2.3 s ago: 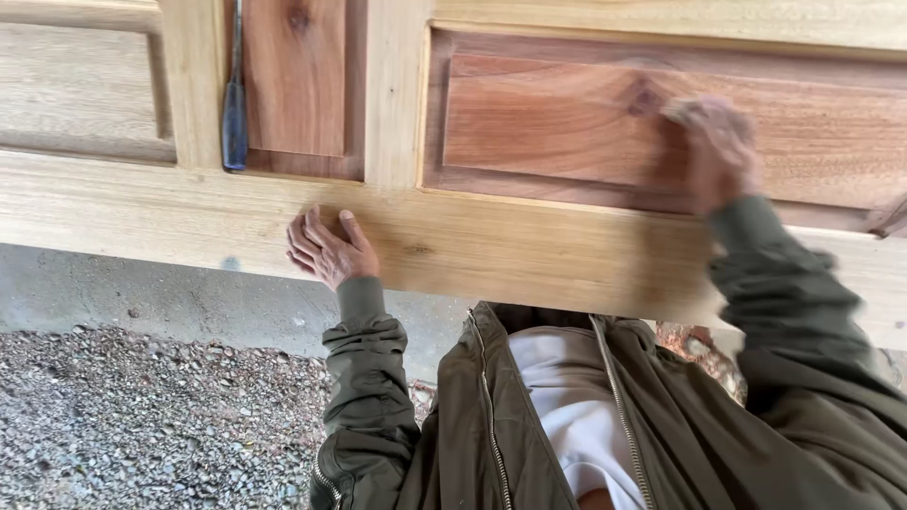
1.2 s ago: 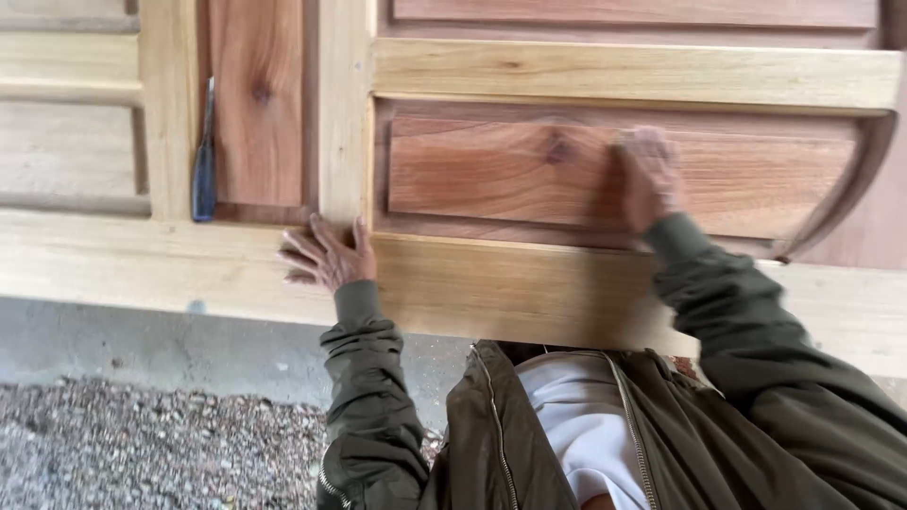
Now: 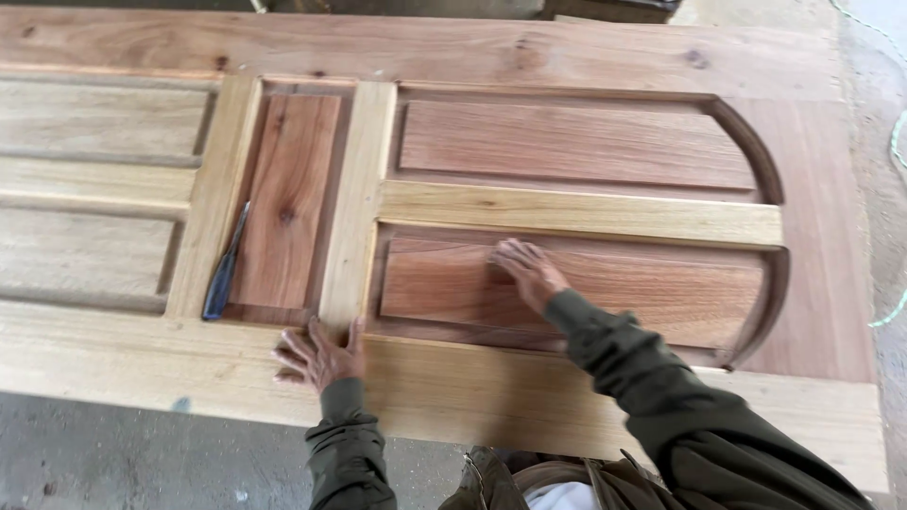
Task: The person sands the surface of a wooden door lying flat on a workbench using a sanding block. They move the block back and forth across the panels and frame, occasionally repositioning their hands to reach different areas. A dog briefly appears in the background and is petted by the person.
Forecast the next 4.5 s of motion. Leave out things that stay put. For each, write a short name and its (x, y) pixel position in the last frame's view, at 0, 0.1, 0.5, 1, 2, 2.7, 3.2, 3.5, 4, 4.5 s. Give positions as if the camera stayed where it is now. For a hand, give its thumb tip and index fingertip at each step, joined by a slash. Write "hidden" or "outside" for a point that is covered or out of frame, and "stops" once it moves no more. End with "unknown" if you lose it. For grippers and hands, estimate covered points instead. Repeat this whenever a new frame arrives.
small folded sandpaper pad: (497, 256) (578, 255) (627, 261) (562, 263) (428, 268) hidden hidden hidden hidden hidden
right hand: (526, 275)/(496, 259) (600, 275)/(575, 257) (641, 279)/(620, 258) (455, 263)/(430, 254) (443, 273)/(427, 275) (410, 268)/(387, 267) (540, 294)/(510, 290) (410, 279)/(385, 280) (547, 309)/(518, 301) (511, 322)/(496, 317)

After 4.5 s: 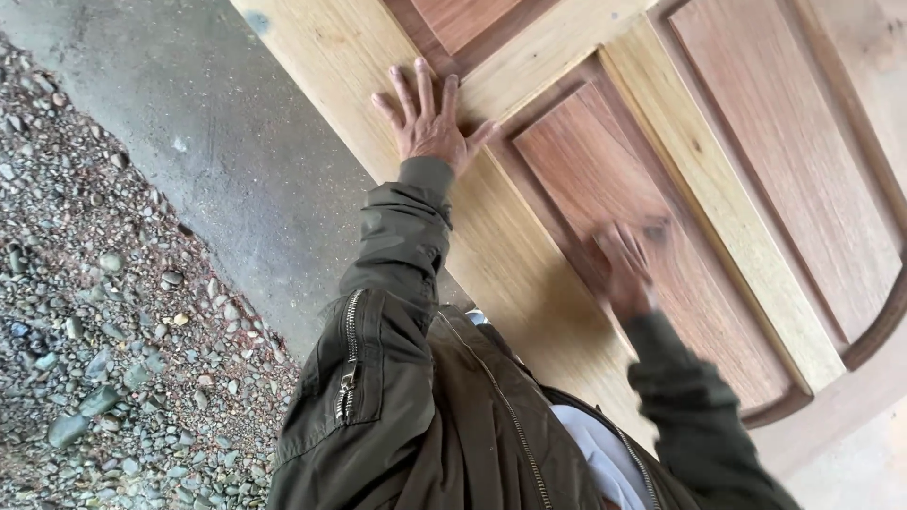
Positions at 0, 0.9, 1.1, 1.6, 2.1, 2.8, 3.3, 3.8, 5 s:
small folded sandpaper pad: hidden (597, 264) (586, 250) (558, 215) hidden hidden hidden hidden hidden
left hand: (494, 124)/(451, 72) (496, 122)/(452, 71) (494, 123)/(450, 72) (495, 125)/(450, 78) (495, 125)/(450, 79) (494, 129)/(450, 80) (496, 123)/(449, 78) (498, 126)/(452, 79) (490, 133)/(476, 87)
right hand: (607, 255)/(604, 240) (605, 286)/(596, 271) (553, 199)/(532, 183) (569, 238)/(556, 223) (594, 279)/(604, 259) (589, 240)/(582, 220) (541, 190)/(553, 164) (573, 242)/(568, 223) (641, 374)/(636, 349)

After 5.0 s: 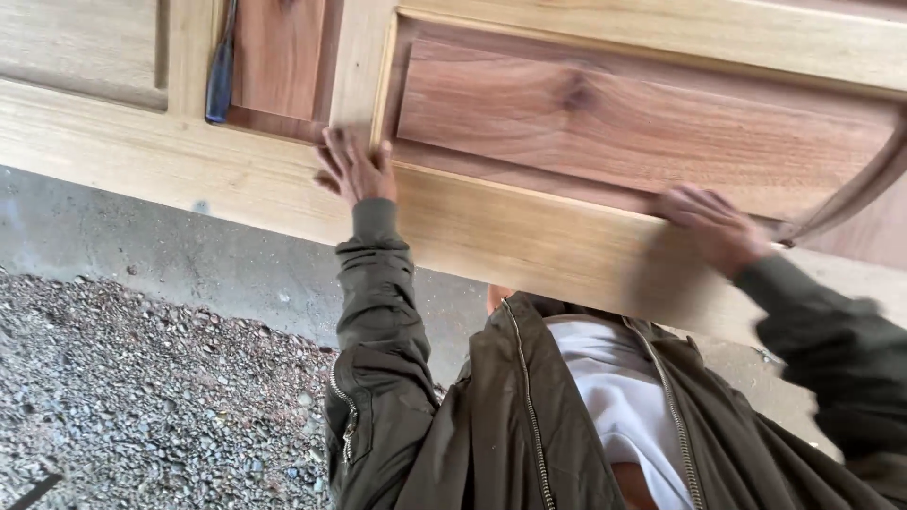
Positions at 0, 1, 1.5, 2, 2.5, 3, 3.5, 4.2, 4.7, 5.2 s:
small folded sandpaper pad: hidden (731, 204) (736, 197) (740, 191) (744, 185) (498, 132) (606, 149) (766, 173) (470, 106) (771, 156)
left hand: (382, 142)/(345, 121) (460, 164)/(433, 128) (457, 166)/(431, 131) (469, 167)/(438, 127) (463, 164)/(433, 131) (464, 165)/(434, 129) (461, 157)/(403, 127) (459, 158)/(404, 132) (455, 153)/(403, 126) (462, 154)/(405, 130)
right hand: (692, 226)/(663, 207) (748, 229)/(723, 210) (651, 196)/(632, 185) (484, 177)/(481, 148) (756, 213)/(742, 190) (518, 148)/(491, 139) (691, 187)/(666, 169) (777, 201)/(765, 181) (487, 118)/(466, 113) (794, 176)/(771, 163)

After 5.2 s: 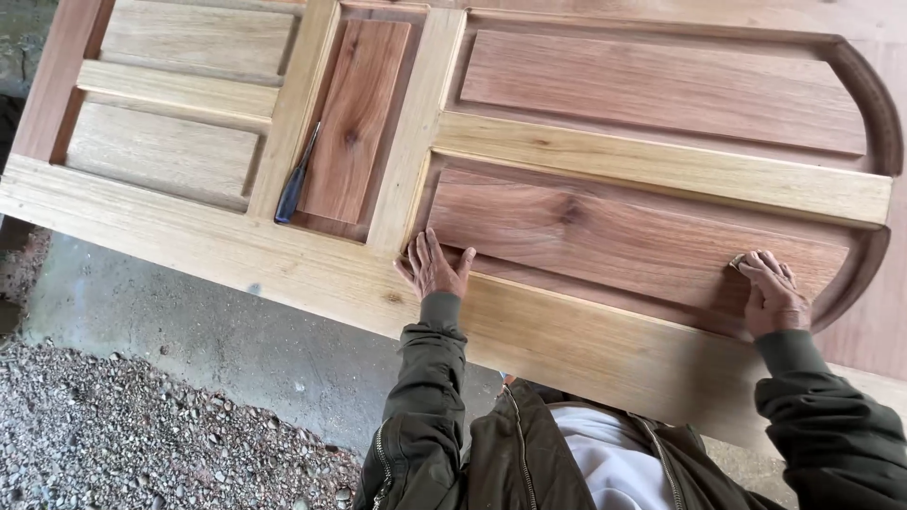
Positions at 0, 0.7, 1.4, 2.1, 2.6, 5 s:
small folded sandpaper pad: (738, 262) hidden hidden (439, 183) (780, 244) hidden
left hand: (472, 250)/(426, 229) (469, 257)/(427, 230) (469, 254)/(425, 230) (447, 257)/(426, 226) (470, 253)/(428, 227) (471, 86)/(453, 71)
right hand: (762, 279)/(740, 268) (629, 256)/(610, 235) (550, 213)/(536, 206) (450, 195)/(435, 184) (783, 269)/(783, 242) unknown

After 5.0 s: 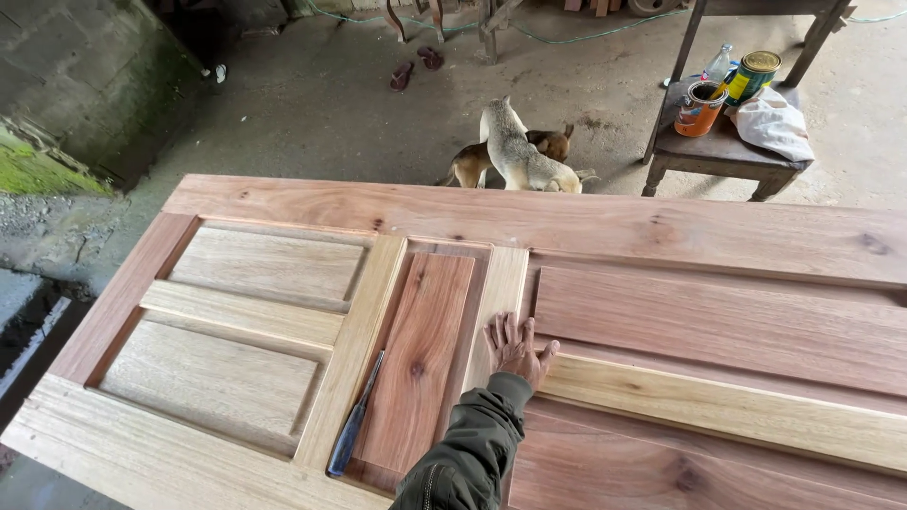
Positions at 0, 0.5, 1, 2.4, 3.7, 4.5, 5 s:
small folded sandpaper pad: hidden hidden hidden outside outside outside (783, 498)

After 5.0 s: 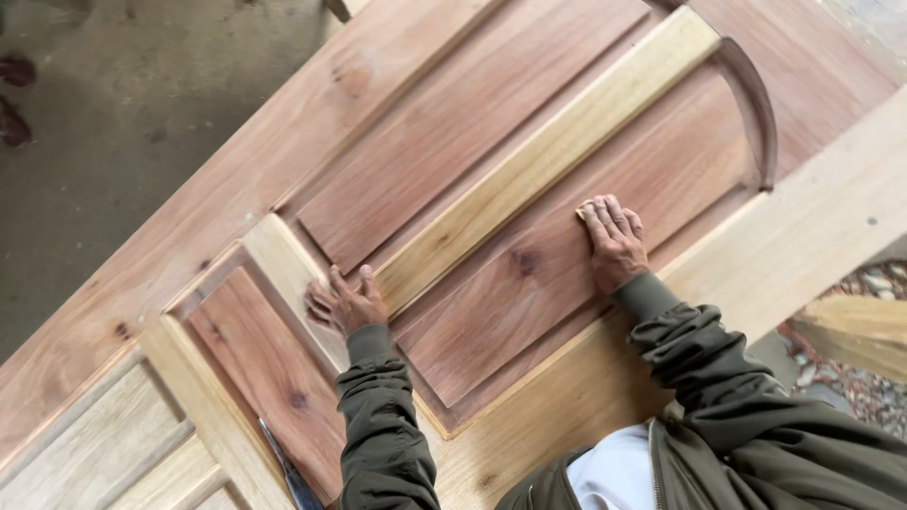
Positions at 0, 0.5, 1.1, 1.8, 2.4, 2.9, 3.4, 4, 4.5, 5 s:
small folded sandpaper pad: (584, 213) (645, 149) (672, 123) (693, 156) (675, 192) (715, 165) (720, 161) (719, 155) (761, 141) (696, 170)
right hand: (599, 215)/(592, 202) (642, 150)/(637, 142) (676, 143)/(674, 111) (698, 184)/(696, 147) (678, 209)/(681, 183) (720, 191)/(716, 174) (721, 181)/(726, 165) (721, 163)/(720, 164) (754, 156)/(751, 138) (692, 187)/(691, 161)

